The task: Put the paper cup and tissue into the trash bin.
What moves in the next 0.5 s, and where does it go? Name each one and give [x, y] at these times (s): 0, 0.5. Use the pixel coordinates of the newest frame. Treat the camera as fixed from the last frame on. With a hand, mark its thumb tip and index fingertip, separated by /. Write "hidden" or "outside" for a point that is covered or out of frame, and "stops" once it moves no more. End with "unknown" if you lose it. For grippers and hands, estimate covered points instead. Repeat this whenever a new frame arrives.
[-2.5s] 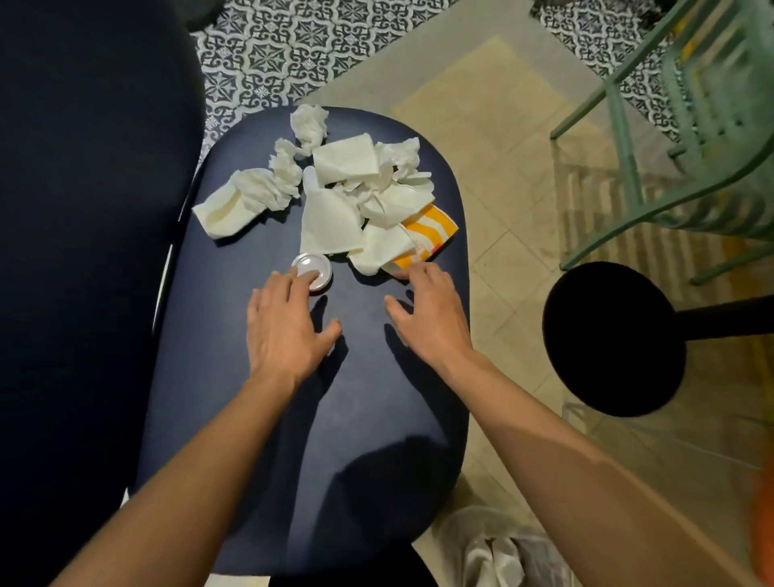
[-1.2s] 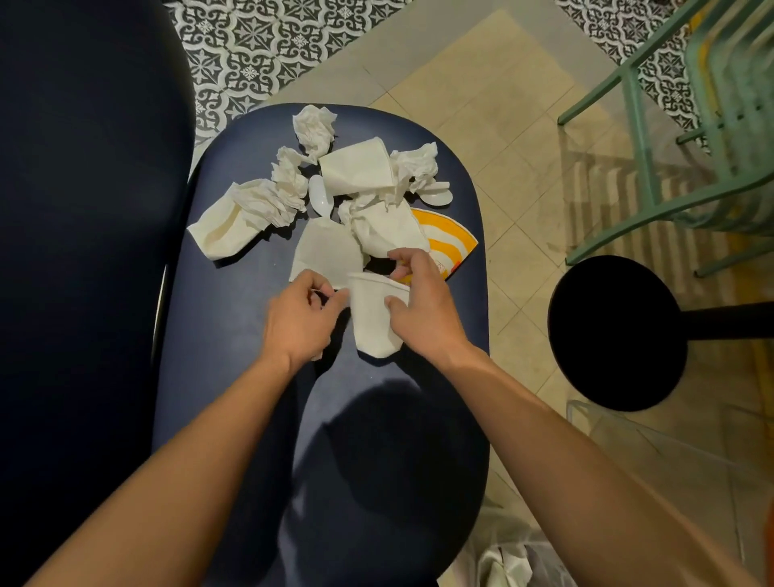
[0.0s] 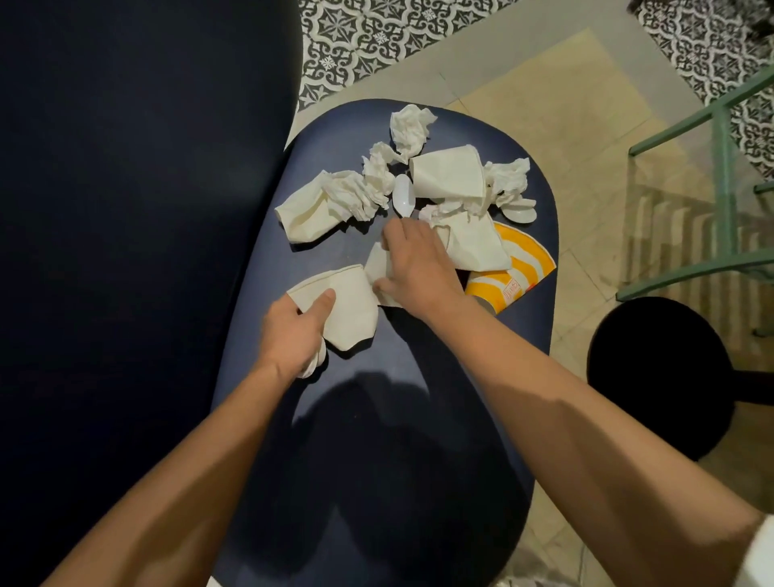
small round lid: [314, 361] [327, 377]
flattened white paper cup: [341, 306] [355, 319]
flattened white paper cup: [381, 272] [408, 289]
left hand: [329, 290]/[333, 284] [341, 301]/[346, 304]
right hand: [381, 278]/[387, 243] [392, 299]/[395, 276]

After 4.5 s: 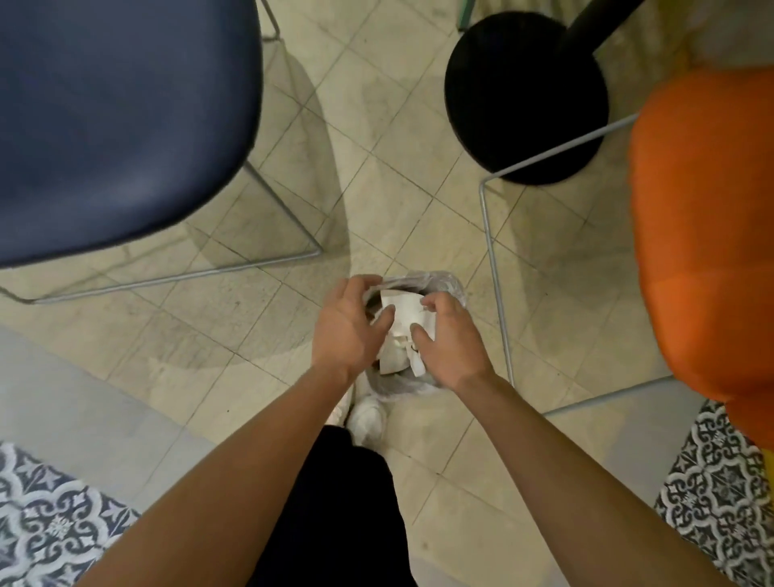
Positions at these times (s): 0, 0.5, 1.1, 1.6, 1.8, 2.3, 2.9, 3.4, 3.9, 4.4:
left hand: [390, 304]/[378, 279] [273, 243]/[243, 195] outside outside outside outside outside outside outside outside
right hand: [412, 321]/[420, 298] [319, 256]/[327, 217] [53, 44]/[81, 12] outside outside outside outside outside outside outside

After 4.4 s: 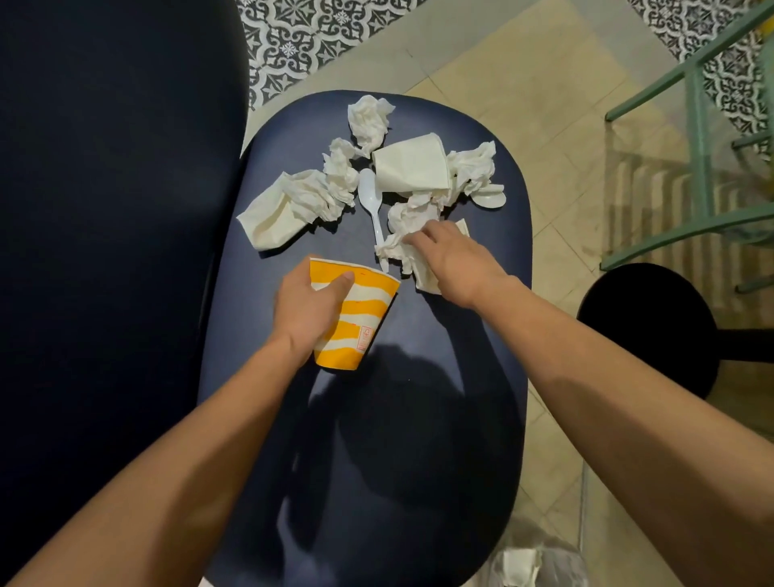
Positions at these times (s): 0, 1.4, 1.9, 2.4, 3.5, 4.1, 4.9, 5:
orange striped paper cup: [353, 312] [446, 402] [497, 545] outside outside outside outside outside
flattened white paper cup: [429, 266] [508, 386] [559, 540] outside outside outside outside outside
left hand: [348, 268]/[341, 271] [458, 363]/[448, 357] [521, 515]/[502, 500] outside [524, 586]/[516, 566] outside/[525, 560] outside outside
right hand: [445, 272]/[409, 232] [528, 368]/[527, 351] [587, 531]/[590, 512] outside outside outside/[555, 582] outside outside

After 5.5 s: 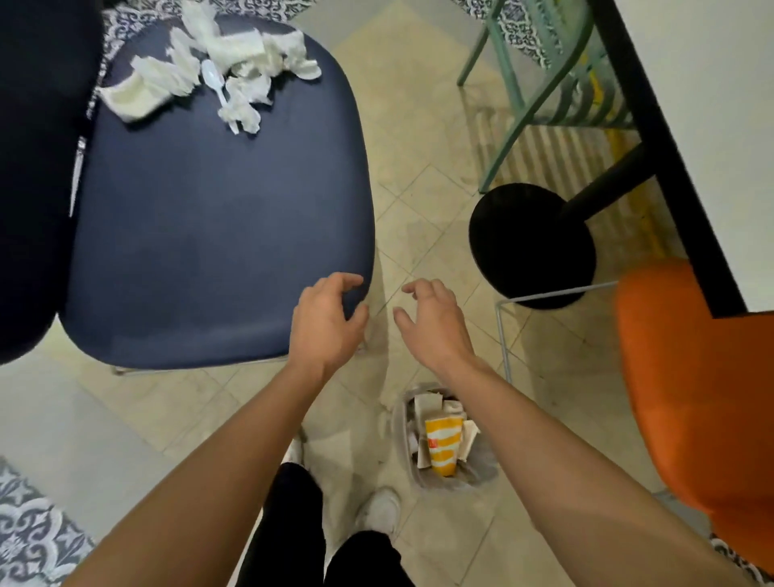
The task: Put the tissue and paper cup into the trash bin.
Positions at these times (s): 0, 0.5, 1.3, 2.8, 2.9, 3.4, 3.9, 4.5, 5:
crushed white paper cup: [132, 97] [132, 97] [132, 97] [164, 108] [168, 105] [171, 105] [147, 100] [131, 106] [130, 112]
crumpled white tissue: [239, 115] [239, 115] [239, 115] [242, 115] [244, 118] [231, 109] [205, 94] hidden hidden
crumpled white tissue: [249, 88] [249, 88] [249, 88] [266, 95] [265, 102] hidden hidden hidden hidden
crumpled white tissue: [164, 76] [164, 76] [164, 76] [164, 76] [164, 76] [164, 76] [164, 76] [160, 87] [158, 104]
crumpled white tissue: [200, 19] [200, 19] [200, 19] [200, 19] [200, 19] [200, 19] [200, 19] [200, 19] [182, 56]
left hand: [361, 301]/[358, 279] [248, 196]/[241, 177] [184, 97]/[170, 78] [157, 124]/[156, 93] [160, 122]/[159, 90] [166, 122]/[162, 90] [149, 115]/[139, 87] [137, 121]/[126, 98] [138, 126]/[125, 105]
right hand: [398, 310]/[403, 289] [291, 191]/[303, 175] [243, 92]/[252, 79] [251, 126]/[255, 113] [253, 129]/[256, 119] [256, 132]/[243, 114] [211, 110]/[215, 103] [179, 100]/[168, 69] [169, 111]/[165, 90]

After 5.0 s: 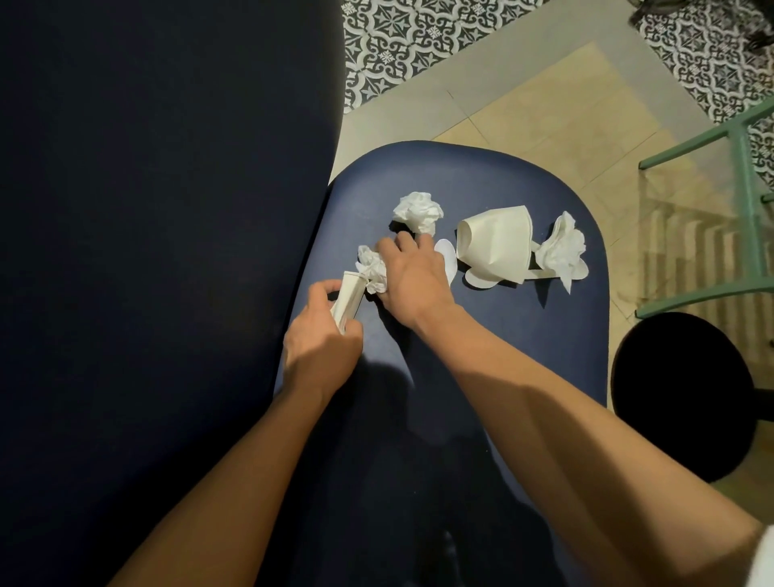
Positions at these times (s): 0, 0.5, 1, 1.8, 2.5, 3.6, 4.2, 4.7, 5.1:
crushed white paper cup: [347, 300] [358, 296] [408, 311] [613, 525] outside outside hidden hidden hidden
crumpled white tissue: [371, 269] [404, 275] [438, 326] [613, 526] outside outside outside outside outside
crumpled white tissue: [417, 212] [399, 257] hidden hidden hidden hidden hidden hidden hidden
left hand: [352, 319]/[340, 283] [361, 314]/[346, 280] [404, 316]/[398, 299] [577, 492]/[569, 473] outside outside outside outside outside
right hand: [383, 281]/[382, 247] [411, 297]/[418, 271] [448, 335]/[445, 303] [588, 549]/[610, 522] outside outside outside outside outside

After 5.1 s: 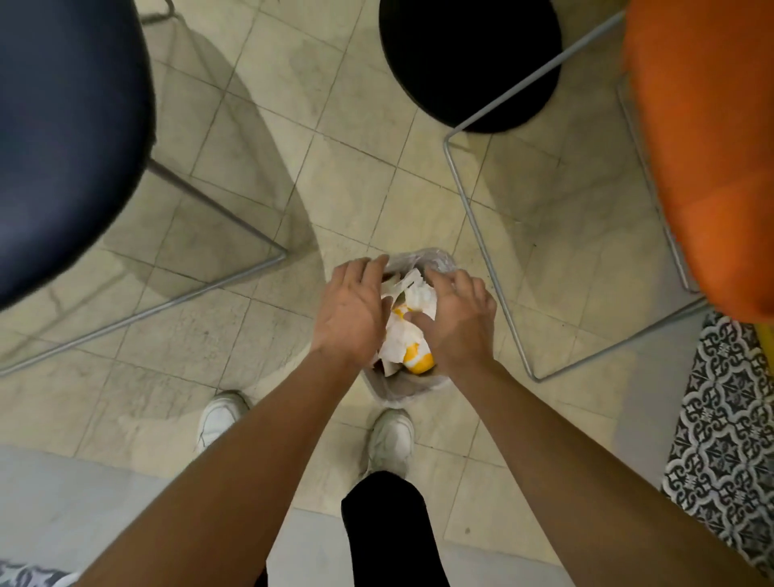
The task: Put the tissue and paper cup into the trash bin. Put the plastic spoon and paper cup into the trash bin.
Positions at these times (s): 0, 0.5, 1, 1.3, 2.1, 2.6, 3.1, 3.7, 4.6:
left hand: [388, 290]/[379, 246] [300, 213]/[291, 151] outside outside outside outside outside outside outside
right hand: [407, 306]/[430, 262] [353, 217]/[380, 171] outside outside outside outside outside outside outside

